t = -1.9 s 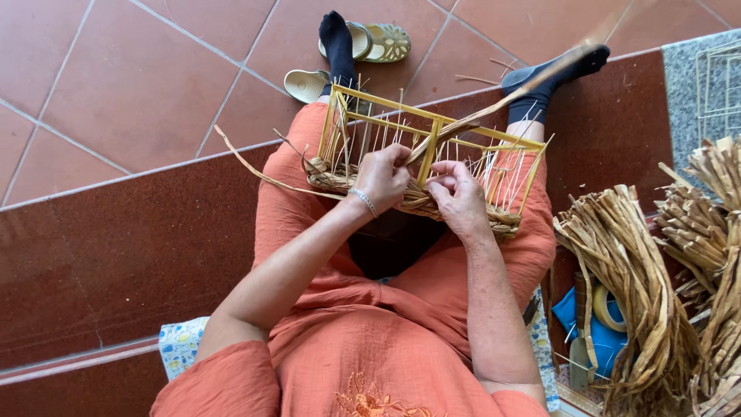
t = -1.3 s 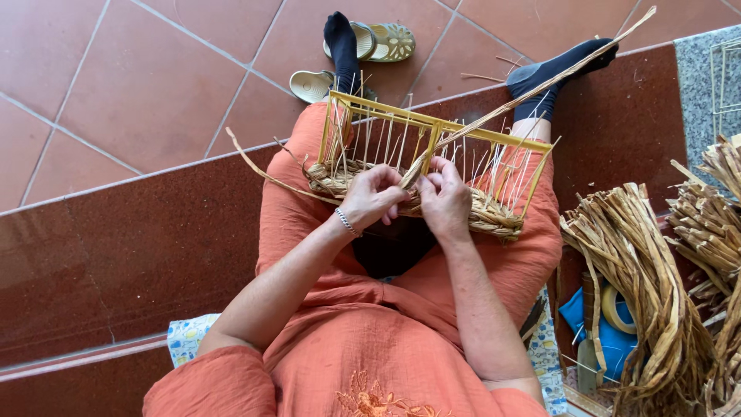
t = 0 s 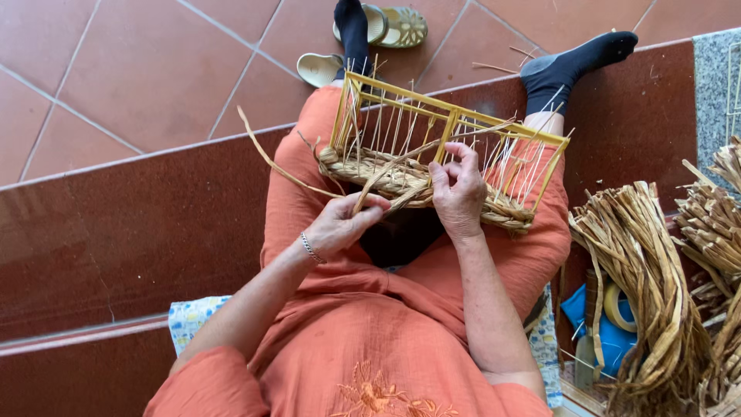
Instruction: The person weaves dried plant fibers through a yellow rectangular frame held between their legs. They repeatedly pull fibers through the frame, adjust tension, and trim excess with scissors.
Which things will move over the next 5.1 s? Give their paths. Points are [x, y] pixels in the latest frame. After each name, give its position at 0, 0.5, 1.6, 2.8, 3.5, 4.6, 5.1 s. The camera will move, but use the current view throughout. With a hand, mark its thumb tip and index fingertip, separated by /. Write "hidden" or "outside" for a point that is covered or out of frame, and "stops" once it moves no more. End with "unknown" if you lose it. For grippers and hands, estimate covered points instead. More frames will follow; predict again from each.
long dried fiber strand: [411, 154] [210, 143] [239, 170] [286, 183] [281, 167] [296, 188] [298, 189]
left hand: [375, 217]/[381, 216] [330, 191]/[291, 143] [415, 193]/[429, 170] [388, 213]/[389, 208] [405, 203]/[407, 190] [382, 192]/[384, 180] [400, 200]/[401, 171]
right hand: [431, 168]/[450, 151] [473, 171]/[477, 163] [441, 176]/[450, 164] [420, 181]/[418, 172] [441, 182]/[426, 167] [419, 198]/[422, 182] [422, 185]/[422, 178]

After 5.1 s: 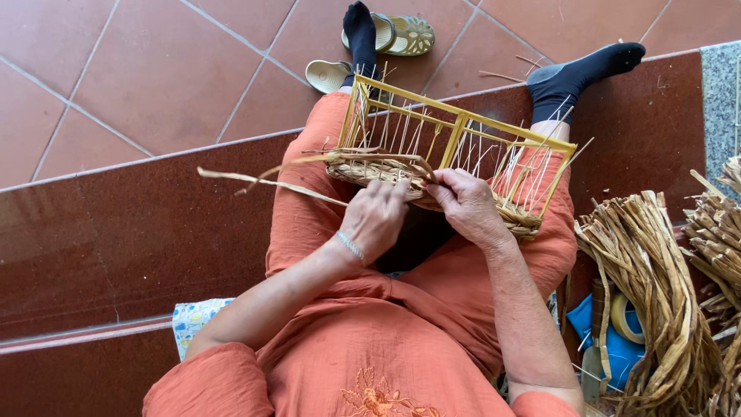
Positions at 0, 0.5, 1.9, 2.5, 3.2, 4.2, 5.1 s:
yellow frame basket with woven fibers: [450, 159] [453, 158] [461, 159] [444, 149] [441, 151] [470, 165] [453, 157]
long dried fiber strand: [303, 191] [307, 229] [329, 236] [329, 236] [329, 236] [291, 251] [324, 241]
brown dried fiber strand: hidden hidden hidden hidden hidden [641, 321] [533, 288]
left hand: [406, 202]/[407, 173] [387, 186]/[399, 190] [360, 178]/[340, 176] [351, 185]/[328, 187] [341, 187]/[338, 179] [419, 241]/[427, 235] [429, 204]/[447, 197]
right hand: [428, 187]/[428, 180] [425, 184]/[426, 173] [436, 179]/[439, 169] [540, 192]/[556, 179] [603, 255]/[607, 259] [614, 254]/[614, 258] [451, 253]/[457, 246]

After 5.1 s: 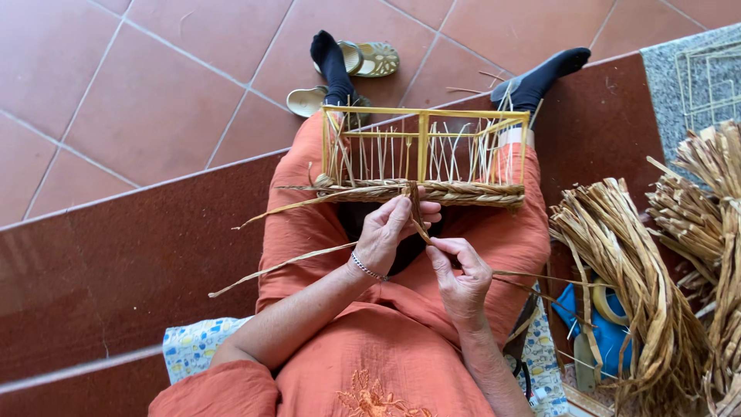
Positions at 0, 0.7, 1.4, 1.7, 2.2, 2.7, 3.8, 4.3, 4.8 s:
long dried fiber strand: [313, 254] [320, 238] [294, 258] [292, 258] [300, 250] [264, 183] [325, 140] [306, 124] hidden
brown dried fiber strand: [509, 275] [213, 206] [278, 181] [297, 186] [295, 182] [287, 181] [289, 192] [284, 190] hidden
left hand: [404, 205]/[421, 197] outside [397, 197]/[393, 192] [393, 208]/[393, 193] [399, 226]/[392, 216] [351, 177]/[355, 167] [388, 226]/[381, 195] [361, 185]/[360, 174] [346, 200]/[328, 203]
right hand: [430, 249]/[435, 242] [419, 198]/[423, 183] [407, 203]/[410, 198] [408, 179]/[412, 175] [396, 174]/[388, 170] [393, 188]/[391, 180] [391, 186]/[388, 179] [391, 186]/[396, 187] [417, 185]/[420, 175]

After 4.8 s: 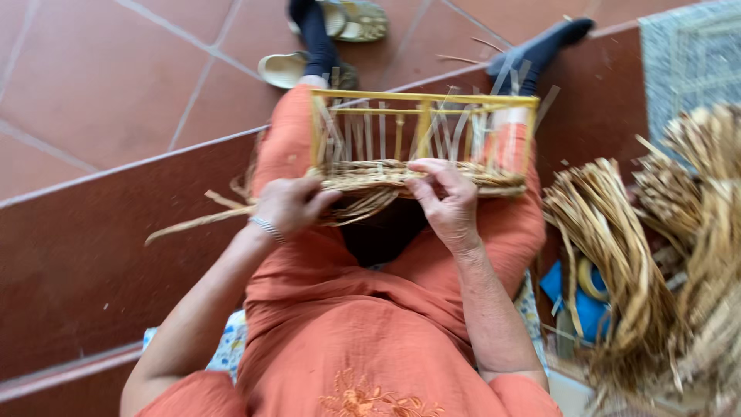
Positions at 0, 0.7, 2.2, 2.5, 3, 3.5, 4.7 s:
dried fiber strand: hidden [622, 261] [281, 187] [285, 184] [251, 195] [307, 147] hidden
left hand: [337, 192]/[317, 194] [307, 190]/[295, 172] [380, 188]/[381, 180] [354, 213]/[349, 197] [341, 179]/[332, 170] [381, 183]/[380, 166] [324, 206]/[326, 204]
right hand: [415, 178]/[418, 167] [583, 206]/[584, 210] [395, 175]/[399, 171] [394, 166]/[393, 146] [379, 193]/[373, 174] [384, 183]/[379, 173] [377, 167]/[383, 171]

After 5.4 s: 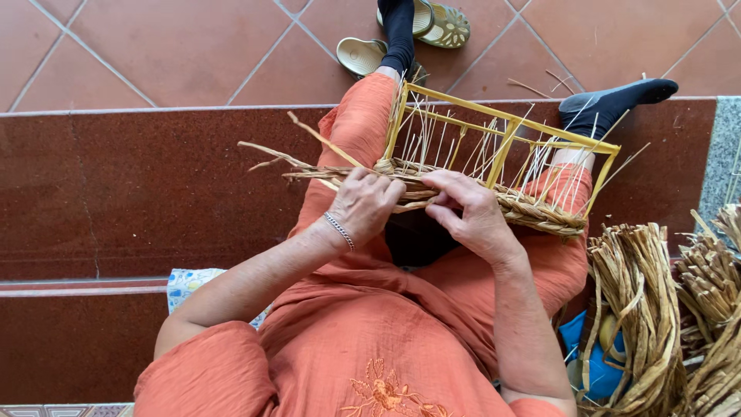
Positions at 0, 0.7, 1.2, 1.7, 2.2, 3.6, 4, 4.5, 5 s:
left hand: [393, 195]/[394, 193] [411, 184]/[410, 183] [378, 164]/[388, 177] [380, 184]/[386, 154] [353, 187]/[346, 176] [410, 162]/[411, 161] [407, 207]/[411, 187] [377, 182]/[371, 178] [360, 191]/[359, 190]
right hand: [430, 206]/[427, 182] [431, 188]/[428, 181] [429, 182]/[429, 177] [420, 198]/[419, 187] [425, 170]/[436, 154] [422, 181]/[418, 174] [411, 180]/[411, 171] [415, 168]/[419, 171] [410, 189]/[400, 165]

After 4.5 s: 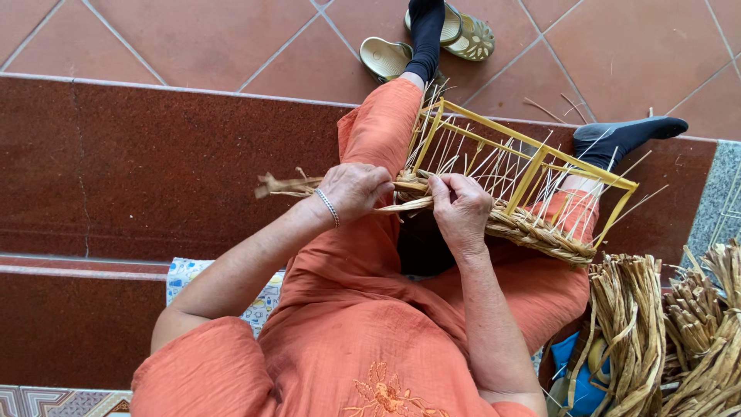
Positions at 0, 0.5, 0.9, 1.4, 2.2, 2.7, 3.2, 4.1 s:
left hand: [391, 187]/[385, 181] [374, 193]/[373, 193] [385, 176]/[368, 162] [348, 149]/[310, 129] [405, 164]/[408, 156] [422, 150]/[428, 135] [380, 164]/[384, 156] [447, 271]/[458, 253]
right hand: [433, 178]/[437, 181] [428, 198]/[422, 174] [425, 187]/[426, 180] [416, 204]/[418, 182] [427, 172]/[444, 160] [417, 179]/[415, 170] [467, 192]/[464, 189] [441, 206]/[418, 218]

